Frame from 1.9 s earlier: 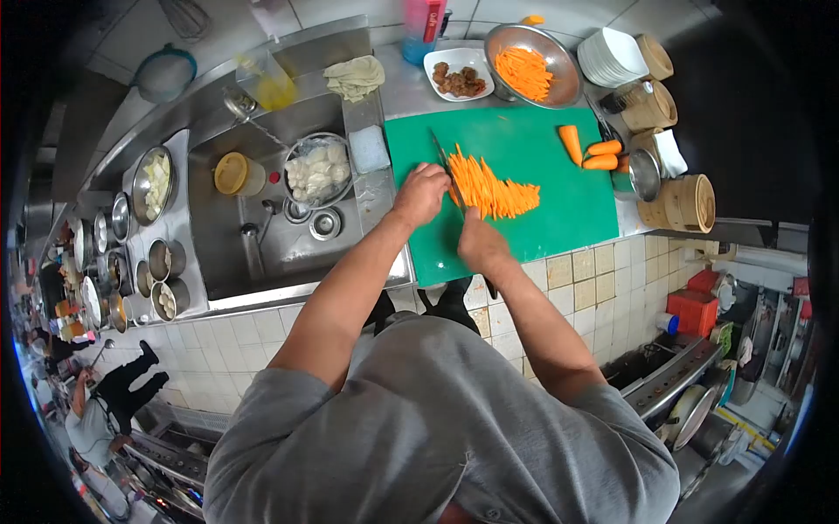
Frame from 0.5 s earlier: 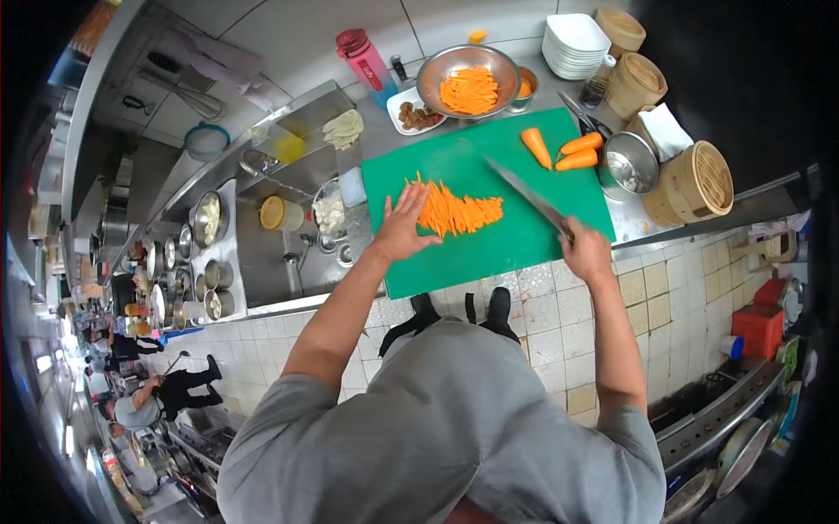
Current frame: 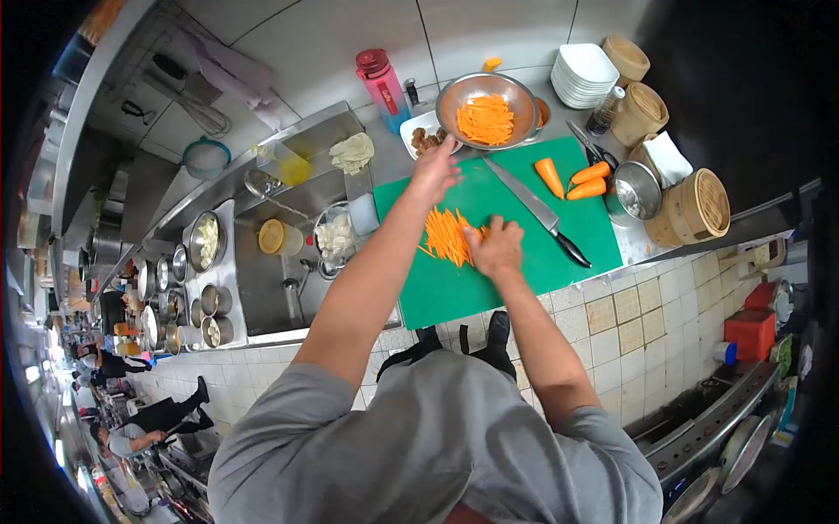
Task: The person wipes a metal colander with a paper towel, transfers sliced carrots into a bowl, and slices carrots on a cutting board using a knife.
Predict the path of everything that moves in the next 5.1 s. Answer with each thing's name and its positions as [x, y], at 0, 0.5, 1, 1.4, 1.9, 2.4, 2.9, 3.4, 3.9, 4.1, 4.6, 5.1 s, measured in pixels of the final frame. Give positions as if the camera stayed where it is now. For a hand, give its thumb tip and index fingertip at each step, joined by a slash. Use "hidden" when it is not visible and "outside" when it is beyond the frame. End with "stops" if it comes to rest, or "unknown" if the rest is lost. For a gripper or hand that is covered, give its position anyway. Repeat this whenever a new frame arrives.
large metal bowl of carrot strips: [488, 111] [439, 128] [379, 360] [463, 364] [477, 348] [472, 359] [470, 354] [467, 357] [384, 318] [403, 224] [421, 197] [421, 197]
pile of julienned carrot strips: [454, 237] [448, 231] [447, 244] [450, 254] [472, 355] [471, 358] [469, 355] [468, 356] [386, 317] [407, 227] [424, 200] [424, 200]
peeled carrot piece: [549, 177] [549, 177] [549, 177] [549, 177] [549, 177] [549, 177] [549, 177] [549, 177] [549, 177] [549, 177] [549, 177] [515, 246]
left hand: [452, 142]/[452, 151] [402, 167]/[403, 162] [352, 394]/[354, 387] [436, 391]/[437, 388] [456, 373]/[457, 366] [454, 384]/[454, 379] [452, 383]/[451, 377] [451, 385]/[449, 379] [376, 364]/[373, 354] [390, 272]/[390, 268] [420, 275]/[438, 289] [513, 254]/[512, 216]
right hand: [467, 233]/[496, 220] [435, 245]/[454, 221] [453, 260]/[446, 238] [467, 276]/[451, 260] [483, 350]/[473, 344] [445, 234]/[445, 199] [445, 308]/[429, 298] [502, 315]/[493, 311] [611, 264]/[609, 269] [614, 261]/[614, 261] [575, 206]/[576, 199] [528, 235]/[526, 220]

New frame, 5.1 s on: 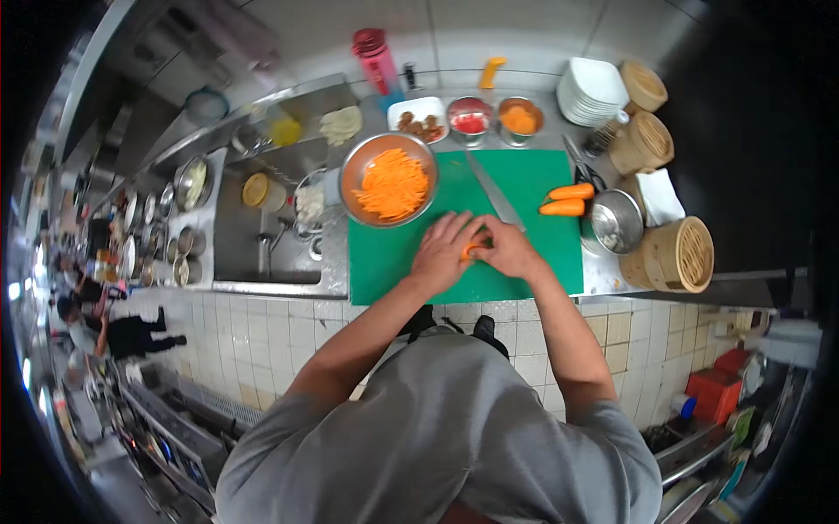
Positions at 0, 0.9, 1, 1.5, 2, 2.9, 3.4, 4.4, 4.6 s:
chef's knife with black handle: [505, 210] [534, 273] [531, 273] [528, 268] [530, 274] [524, 261] [520, 260] [532, 286] [519, 257]
peeled carrot piece: [472, 248] [487, 226] [491, 235] [500, 230] [492, 234] [507, 231] stops
left hand: [462, 255]/[467, 217] [504, 239]/[494, 214] [490, 243]/[482, 217] [501, 254]/[505, 234] [489, 258]/[495, 239] [512, 248]/[513, 236] [506, 246]/[508, 234] stops
right hand: [483, 239]/[485, 223] [545, 311]/[546, 306] [543, 309]/[545, 303] [540, 306]/[543, 297] [540, 314]/[543, 302] [534, 300]/[536, 293] [536, 303]/[537, 295] [548, 330]/[549, 322] [535, 301]/[536, 292]

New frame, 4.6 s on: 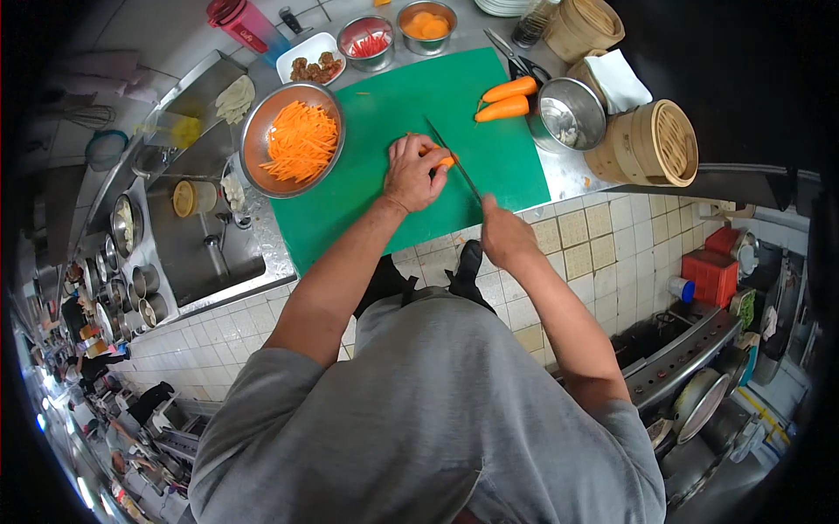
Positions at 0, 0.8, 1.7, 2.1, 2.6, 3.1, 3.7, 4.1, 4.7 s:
chef's knife with black handle: [465, 177] [470, 186] [451, 163] [468, 191] [444, 154] [460, 183] [468, 199] [441, 156] [448, 173]
right hand: [495, 225]/[493, 214] [497, 237]/[497, 225] [477, 211]/[477, 201] [496, 244]/[499, 234] [467, 196]/[469, 188] [483, 231]/[485, 217] [498, 256]/[499, 241] [462, 199]/[465, 189] [472, 219]/[473, 207]

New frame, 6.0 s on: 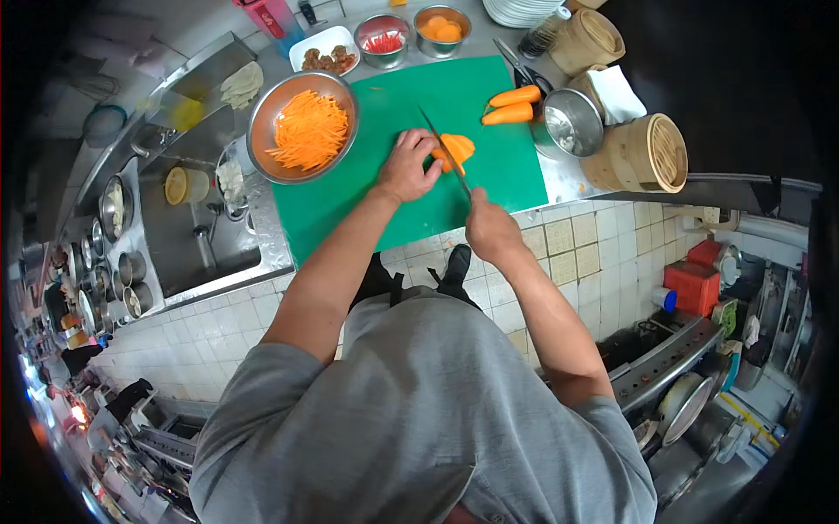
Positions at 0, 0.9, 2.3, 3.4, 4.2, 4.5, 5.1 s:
chef's knife with black handle: [455, 166] [467, 185] [458, 178] [452, 170] stops
left hand: [438, 162]/[437, 144] [437, 161]/[435, 145] [434, 156]/[433, 145] [428, 151]/[431, 145] [421, 146]/[425, 142] stops
right hand: [476, 216]/[479, 205] [494, 238]/[496, 231] [482, 225]/[483, 215] [476, 217]/[475, 207] [482, 231]/[483, 220] [471, 214]/[470, 203] [478, 224]/[478, 212]

